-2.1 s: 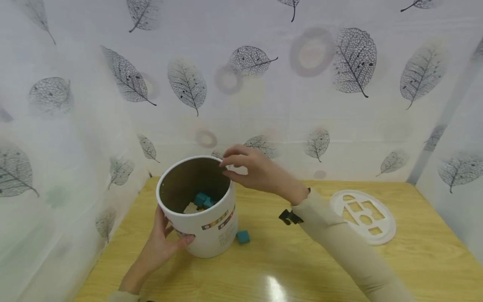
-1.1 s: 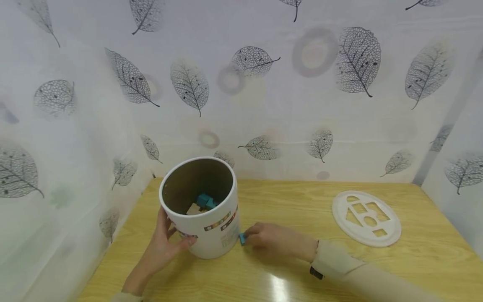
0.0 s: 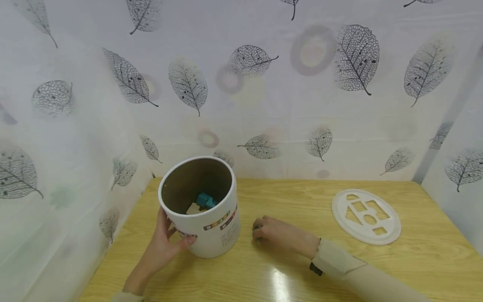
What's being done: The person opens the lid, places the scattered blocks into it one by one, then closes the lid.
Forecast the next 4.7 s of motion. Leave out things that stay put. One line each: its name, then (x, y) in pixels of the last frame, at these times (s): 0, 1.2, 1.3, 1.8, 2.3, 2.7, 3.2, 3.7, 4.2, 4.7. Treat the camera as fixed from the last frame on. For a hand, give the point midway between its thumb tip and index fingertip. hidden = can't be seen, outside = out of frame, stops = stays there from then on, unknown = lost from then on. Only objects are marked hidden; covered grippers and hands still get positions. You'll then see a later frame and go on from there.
teal wooden block: (257, 228) (262, 175) (264, 167) (262, 156) (233, 153) (208, 163) (195, 173) (195, 175) hidden hidden
right hand: (257, 243) (263, 186) (265, 178) (264, 167) (235, 166) (212, 173) (198, 183) (197, 186) (250, 179) (321, 211)

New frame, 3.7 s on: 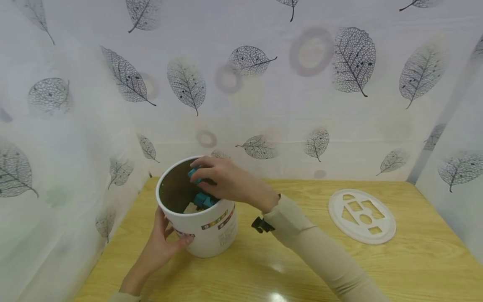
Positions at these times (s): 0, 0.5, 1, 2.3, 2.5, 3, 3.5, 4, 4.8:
white shape-sorter lid: (362, 216) (362, 216) (362, 216) (353, 207) (351, 205) (359, 200) (333, 206) (283, 183) (235, 172)
right hand: (195, 186) (249, 179) (318, 210) (354, 219) (359, 214) (381, 202) (366, 206) (316, 181) (269, 160)

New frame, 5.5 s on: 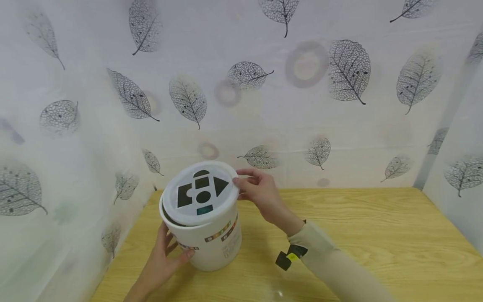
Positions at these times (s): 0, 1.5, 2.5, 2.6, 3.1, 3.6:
white shape-sorter lid: (201, 192) (197, 196) (196, 195) (196, 194) (223, 196) (269, 196)
white toy block bucket: (202, 222) (204, 225) (202, 222) (202, 222) (227, 224) (268, 225)
left hand: (182, 229) (182, 180) (174, 199) (173, 202) (199, 204) (241, 202)
right hand: (234, 176) (210, 190) (214, 195) (214, 196) (245, 200) (289, 203)

